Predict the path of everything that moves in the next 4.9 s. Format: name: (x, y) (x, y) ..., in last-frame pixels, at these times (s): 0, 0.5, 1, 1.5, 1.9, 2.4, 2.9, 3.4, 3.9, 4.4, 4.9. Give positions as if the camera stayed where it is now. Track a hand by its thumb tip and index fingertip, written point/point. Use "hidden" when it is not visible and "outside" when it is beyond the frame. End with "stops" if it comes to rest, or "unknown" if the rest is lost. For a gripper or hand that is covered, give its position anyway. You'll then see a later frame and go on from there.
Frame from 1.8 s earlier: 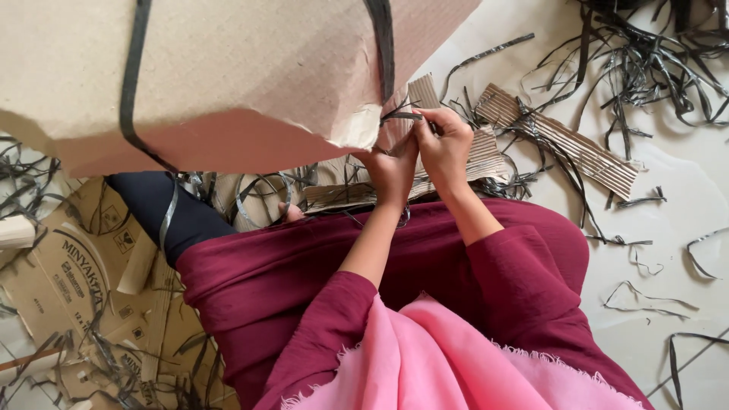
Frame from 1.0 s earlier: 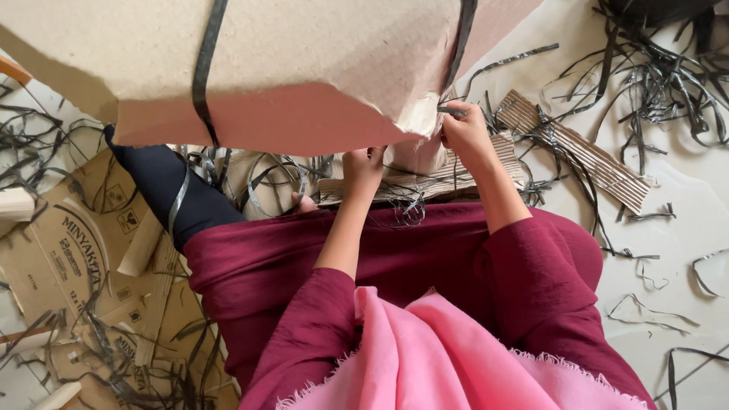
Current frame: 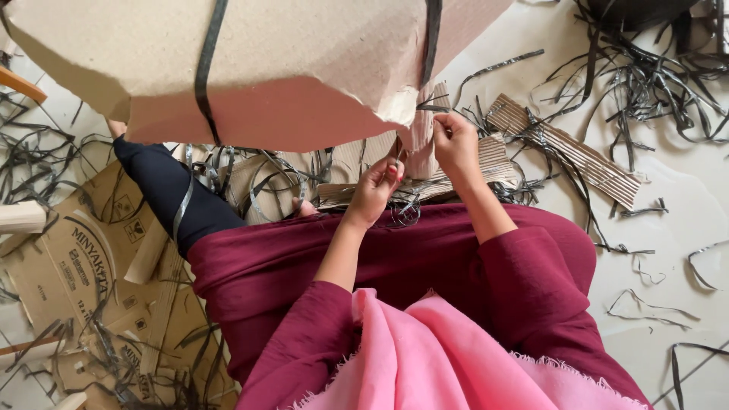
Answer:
black raffia string: (399, 157) (406, 159) (415, 166) (405, 160) (403, 156) (401, 154) (394, 151) (401, 154) (403, 147) (409, 144) (420, 136)
left hand: (396, 167)/(401, 181) (411, 175)/(404, 176) (420, 156)/(432, 150) (421, 150)/(416, 146) (411, 148)/(404, 143) (398, 139)/(393, 137) (386, 142)/(377, 144) (395, 158)/(399, 163) (373, 147)/(368, 154) (379, 156)/(378, 155) (413, 145)/(409, 142)
right hand: (434, 125)/(430, 121) (435, 143)/(437, 145) (419, 171)/(421, 171) (422, 157)/(423, 153) (420, 149)/(414, 157) (415, 149)/(409, 156) (407, 153)/(407, 154) (409, 161)/(405, 156) (428, 139)/(443, 153) (433, 121)/(459, 146) (432, 124)/(458, 145)

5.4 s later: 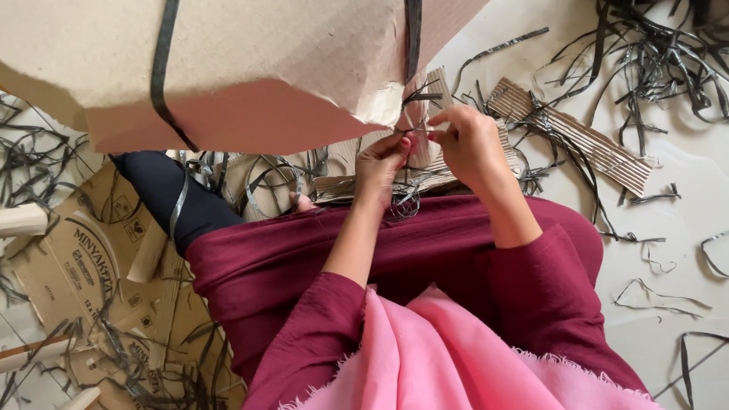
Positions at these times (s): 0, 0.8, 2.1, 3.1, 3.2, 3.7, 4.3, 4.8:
left hand: (413, 138)/(406, 131) (418, 136)/(411, 132) (412, 143)/(407, 138) (406, 151)/(406, 140) (411, 151)/(409, 141) (408, 146)/(403, 140) (406, 138)/(404, 144) (399, 131)/(398, 143)
right hand: (432, 131)/(435, 124) (433, 152)/(432, 152) (418, 136)/(412, 128) (410, 148)/(420, 138) (412, 148)/(423, 138) (410, 144)/(422, 137) (424, 147)/(420, 144) (433, 129)/(433, 129)

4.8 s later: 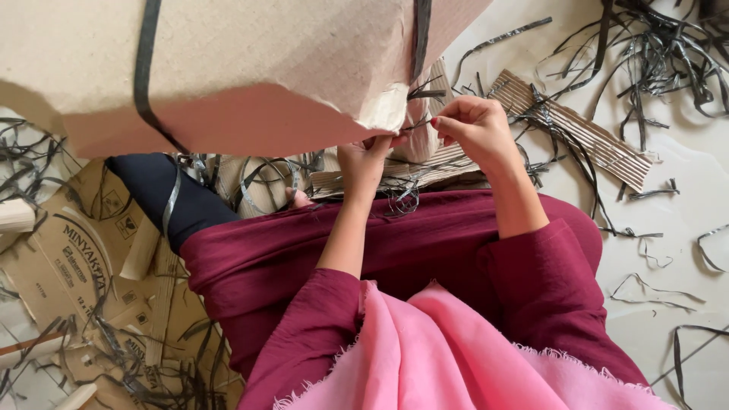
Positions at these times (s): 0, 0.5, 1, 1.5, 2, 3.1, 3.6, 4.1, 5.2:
black raffia string: hidden (372, 167) (365, 170) (374, 164) (410, 170) (439, 158) (447, 153) (443, 165) (416, 163)
left hand: (399, 125)/(398, 137) (351, 179)/(355, 169) (351, 175)/(341, 156) (380, 168)/(380, 166) (406, 171)/(407, 174) (400, 172)/(402, 179) (389, 170)/(390, 168) (373, 165)/(371, 166) (401, 167)/(395, 168)
right hand: (434, 123)/(434, 123) (388, 173)/(385, 161) (382, 165)/(386, 162) (385, 182)/(390, 168) (413, 175)/(412, 172) (497, 140)/(491, 137) (520, 122)/(516, 136) (517, 61)/(511, 62) (434, 132)/(434, 130)

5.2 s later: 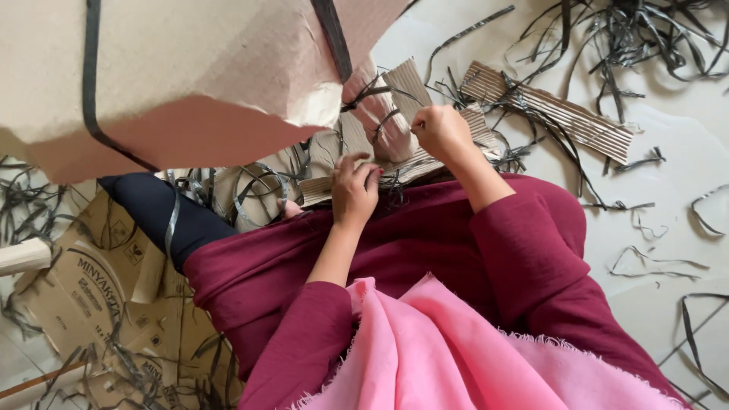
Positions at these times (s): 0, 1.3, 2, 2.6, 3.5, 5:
left hand: (381, 168)/(375, 169) (383, 149)/(383, 152) (398, 167)/(402, 153) (398, 168)/(401, 165) (387, 163)/(392, 164) (380, 166)/(367, 144)
right hand: (411, 131)/(411, 129) (400, 177)/(399, 176) (404, 171)/(403, 171) (404, 172)/(404, 170) (393, 160)/(389, 156) (394, 162)/(392, 163)

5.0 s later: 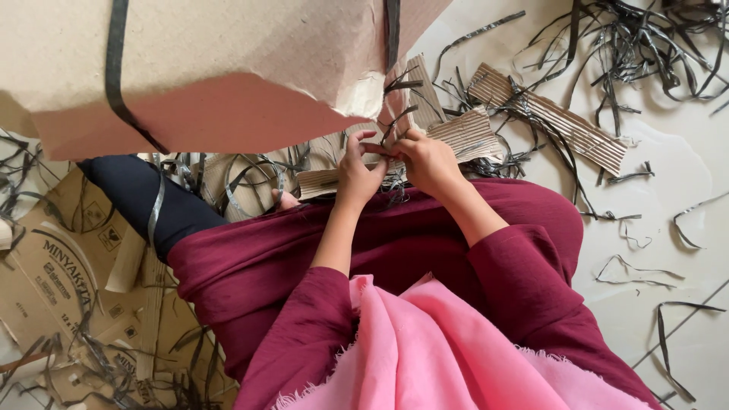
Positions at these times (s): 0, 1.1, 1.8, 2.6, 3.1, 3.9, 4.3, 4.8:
black raffia string: (388, 155) (398, 143) (398, 141) (408, 135) (414, 150) (410, 145) (410, 151) (405, 145)
left hand: (385, 158)/(373, 135) (377, 159)/(385, 160) (377, 154)/(380, 152) (405, 143)/(400, 143) (408, 140)/(406, 142) (413, 145)/(405, 150) (411, 146)/(405, 146) (407, 143)/(403, 148)
right hand: (400, 155)/(397, 156) (421, 128)/(418, 131) (418, 124)/(416, 124) (419, 124)/(419, 123) (425, 155)/(422, 149) (422, 145)/(421, 143) (413, 155)/(416, 148) (410, 151)/(409, 143)

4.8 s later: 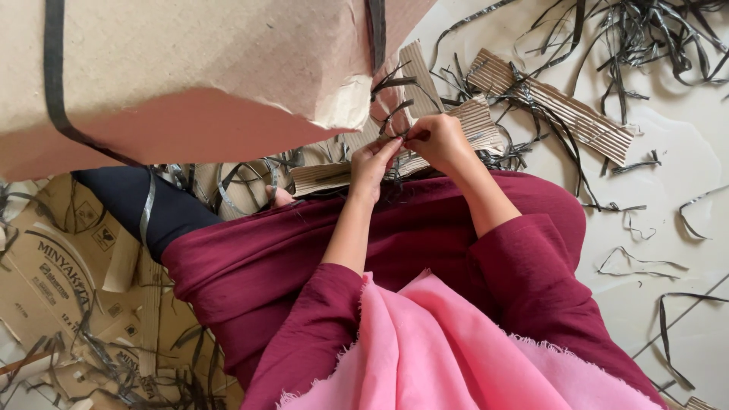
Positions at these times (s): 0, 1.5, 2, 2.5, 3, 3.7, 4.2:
cardboard-wrapped chair: (186, 60) (186, 60) (186, 60) (186, 60) (186, 60) (208, 50) (218, 44)
left hand: (404, 137)/(400, 141) (398, 143)/(395, 144) (400, 143)/(402, 134) (395, 145)/(392, 142) (378, 159)/(374, 158) (304, 188)/(304, 185) (328, 199)/(331, 196)
right hand: (407, 144)/(406, 136) (404, 139)/(406, 139) (406, 141)/(407, 140) (405, 143)/(405, 138) (414, 130)/(417, 124) (394, 135)/(399, 120) (391, 125)/(396, 113)

